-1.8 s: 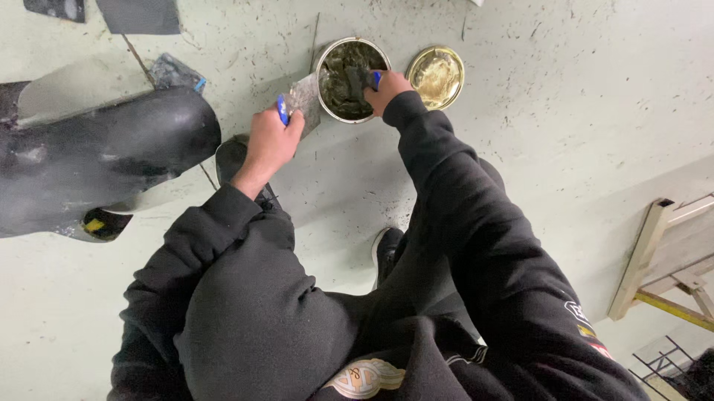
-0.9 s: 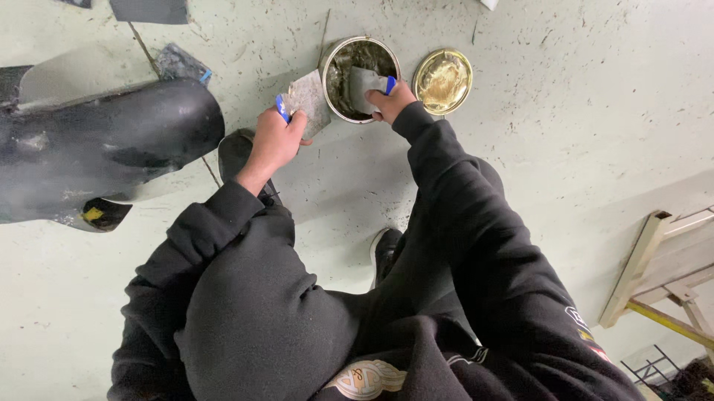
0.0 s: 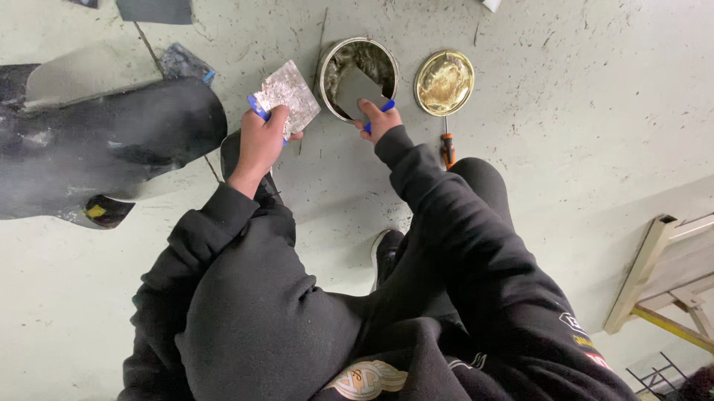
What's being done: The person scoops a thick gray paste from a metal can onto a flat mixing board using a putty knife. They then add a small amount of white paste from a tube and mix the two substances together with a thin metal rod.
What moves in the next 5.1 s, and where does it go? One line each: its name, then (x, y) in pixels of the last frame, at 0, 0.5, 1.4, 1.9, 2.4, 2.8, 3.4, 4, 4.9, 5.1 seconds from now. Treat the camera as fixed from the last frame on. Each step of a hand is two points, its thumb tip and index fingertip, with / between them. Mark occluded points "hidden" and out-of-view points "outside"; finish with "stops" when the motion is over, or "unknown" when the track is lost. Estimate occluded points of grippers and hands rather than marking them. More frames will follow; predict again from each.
wide crusty scraper with blue handle: (284, 98) (288, 96) (301, 69) (322, 69) (325, 84) (327, 87) (306, 76) (280, 72) (258, 71) (258, 69)
smooth putty knife with blue handle: (361, 94) (359, 97) (393, 85) (401, 84) (386, 91) (382, 99) (380, 108) (373, 73) (357, 87) (356, 85)
left hand: (286, 118)/(293, 129) (288, 110)/(296, 125) (303, 87)/(301, 101) (319, 79)/(305, 101) (333, 92)/(326, 97) (322, 88)/(314, 98) (298, 83)/(301, 82) (276, 85)/(277, 88) (256, 87)/(254, 84) (254, 87)/(252, 83)
right hand: (358, 101)/(360, 104) (359, 103)/(361, 103) (399, 96)/(403, 100) (411, 98)/(410, 107) (392, 106)/(389, 101) (384, 114)/(378, 91) (394, 125)/(381, 106) (379, 88)/(383, 79) (359, 98)/(356, 99) (360, 96)/(357, 98)

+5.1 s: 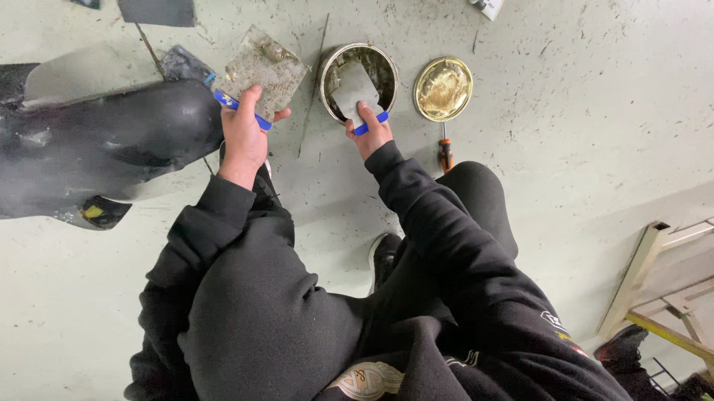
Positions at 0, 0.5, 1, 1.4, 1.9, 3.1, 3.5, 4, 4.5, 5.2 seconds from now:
wide crusty scraper with blue handle: (260, 76) (263, 75) (275, 74) (271, 74) (276, 71) (283, 78) (287, 73) (307, 65) (298, 65) (296, 72)
smooth putty knife with blue handle: (357, 94) (357, 95) (403, 87) (437, 94) (457, 102) (401, 93) (401, 94) (407, 95) (402, 87) (407, 86)
left hand: (256, 94)/(253, 89) (260, 91)/(259, 89) (270, 89)/(268, 85) (268, 88)/(265, 86) (272, 83)/(269, 90) (279, 90)/(278, 92) (284, 90)/(284, 94) (298, 86)/(300, 89) (293, 78)/(293, 76) (291, 81)/(288, 86)
right hand: (360, 104)/(358, 106) (361, 106)/(360, 107) (407, 97)/(404, 101) (444, 106)/(436, 106) (468, 119)/(447, 109) (406, 103)/(401, 106) (408, 104)/(405, 98) (415, 106)/(413, 93) (409, 97)/(407, 91) (418, 104)/(414, 93)

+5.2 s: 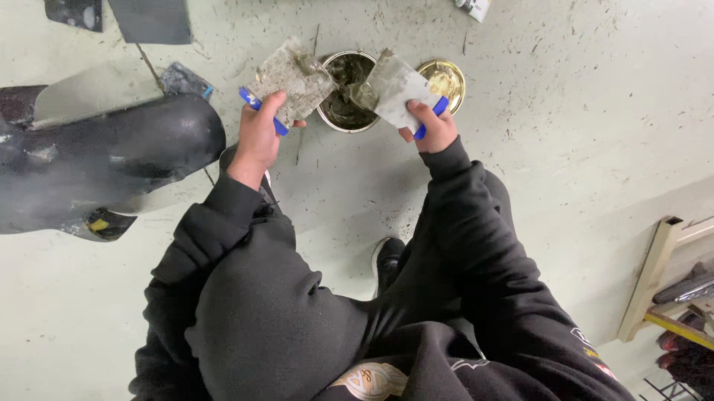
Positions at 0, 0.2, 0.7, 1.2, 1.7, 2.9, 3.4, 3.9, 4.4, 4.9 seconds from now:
wide crusty scraper with blue handle: (289, 85) (298, 96) (315, 113) (298, 109) (290, 107) (300, 100) (301, 100) (301, 101) (287, 92) (283, 104)
smooth putty knife with blue handle: (398, 92) (394, 100) (386, 98) (353, 134) (366, 126) (380, 106) (373, 111) (362, 129) (337, 147) (399, 113)
left hand: (284, 94)/(282, 98) (294, 100)/(289, 103) (302, 117)/(303, 117) (280, 118)/(285, 121) (266, 118)/(273, 121) (291, 113)/(294, 113) (297, 115)/(290, 129) (292, 114)/(283, 130) (285, 107)/(279, 122) (270, 113)/(269, 110)
right hand: (410, 109)/(406, 99) (405, 113)/(400, 102) (396, 112)/(389, 118) (373, 143)/(352, 132) (381, 135)/(365, 125) (385, 131)/(383, 113) (379, 135)/(370, 131) (363, 143)/(356, 152) (344, 158)/(337, 147) (412, 123)/(411, 127)

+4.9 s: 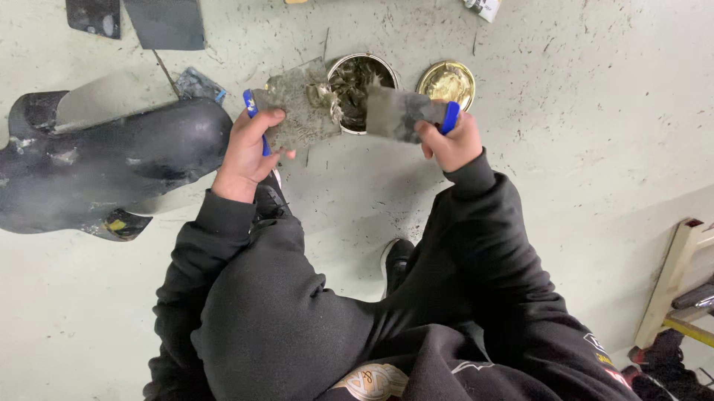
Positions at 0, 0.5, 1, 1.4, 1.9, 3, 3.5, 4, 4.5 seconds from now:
wide crusty scraper with blue handle: (292, 108) (286, 100) (278, 100) (280, 101) (280, 98) (279, 100) (278, 99) (279, 98) (285, 89)
smooth putty knife with blue handle: (407, 116) (401, 112) (362, 104) (355, 111) (359, 113) (356, 103) (357, 108) (381, 97) (413, 95)
left hand: (280, 117)/(279, 114) (278, 109)/(277, 110) (271, 111)/(269, 112) (271, 112)/(270, 113) (272, 111)/(271, 112) (271, 112)/(269, 110) (271, 114)/(270, 110) (273, 111)/(271, 111) (281, 101)/(279, 101)
right hand: (420, 125)/(420, 130) (411, 121)/(412, 131) (370, 121)/(371, 107) (357, 126)/(354, 126) (362, 124)/(361, 125) (355, 115)/(352, 119) (360, 122)/(357, 122) (384, 113)/(382, 112) (418, 110)/(417, 109)

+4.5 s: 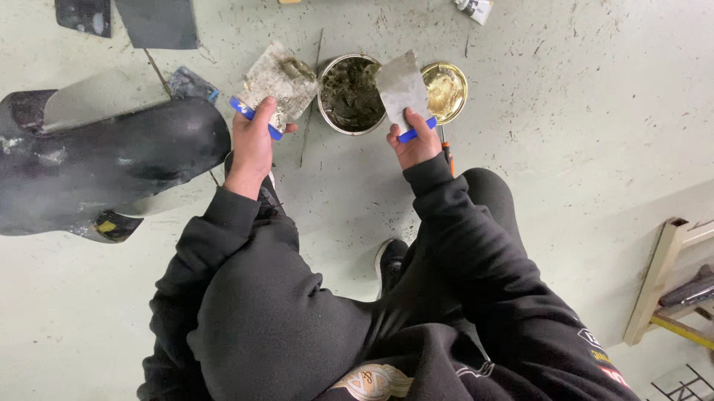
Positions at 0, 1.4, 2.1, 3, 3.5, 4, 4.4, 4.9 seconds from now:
wide crusty scraper with blue handle: (276, 88) (299, 108) (290, 127) (289, 129) (293, 107) (288, 102) stops
smooth putty knife with blue handle: (404, 95) (372, 105) (349, 154) (373, 121) (381, 113) (375, 121) (366, 126) (352, 135)
left hand: (272, 100)/(269, 99) (291, 113)/(290, 115) (278, 130)/(280, 129) (273, 134)/(283, 136) (283, 123)/(285, 129) (280, 115)/(274, 124) (280, 123)/(274, 126) (283, 118)/(272, 117)
right hand: (408, 109)/(408, 109) (382, 126)/(375, 122) (378, 180)/(351, 156) (392, 139)/(380, 122) (383, 144)/(371, 132) (374, 153)/(363, 158) (366, 152)/(354, 162) (356, 157)/(347, 162)

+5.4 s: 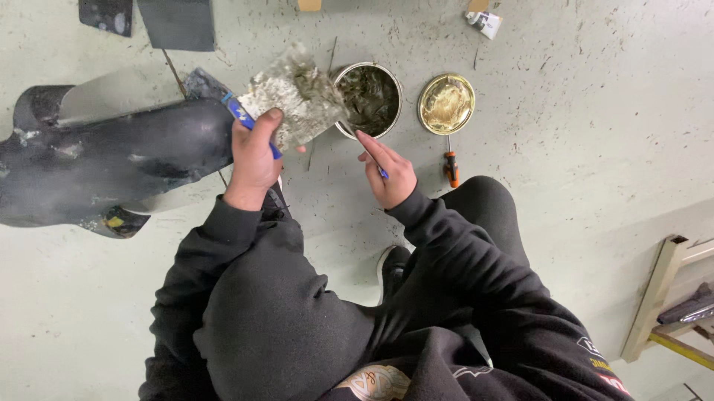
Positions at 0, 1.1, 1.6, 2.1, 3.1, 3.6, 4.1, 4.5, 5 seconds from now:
wide crusty scraper with blue handle: (287, 100) (300, 106) (284, 103) (287, 105) (302, 112) (299, 107) (298, 109) (288, 103) (288, 100)
smooth putty knife with blue handle: (363, 147) (357, 163) (383, 117) (436, 97) (484, 128) (461, 144) (472, 141) (452, 150) (427, 146)
round metal can lid: (447, 104) (447, 104) (447, 104) (447, 104) (447, 104) (439, 106) (440, 90) (384, 91) (363, 102)
left hand: (278, 122)/(279, 117) (293, 119)/(287, 125) (276, 118)/(276, 131) (280, 117)/(277, 128) (291, 119)/(288, 127) (289, 120)/(284, 123) (289, 120)/(285, 120) (279, 120)/(276, 120) (276, 118)/(274, 114)
right hand: (373, 157)/(359, 134) (359, 166)/(345, 146) (393, 137)/(399, 122) (458, 97)/(454, 100) (510, 101)/(501, 110) (464, 128)/(464, 125) (461, 102)/(465, 99) (391, 134)/(394, 132) (374, 138)/(373, 141)

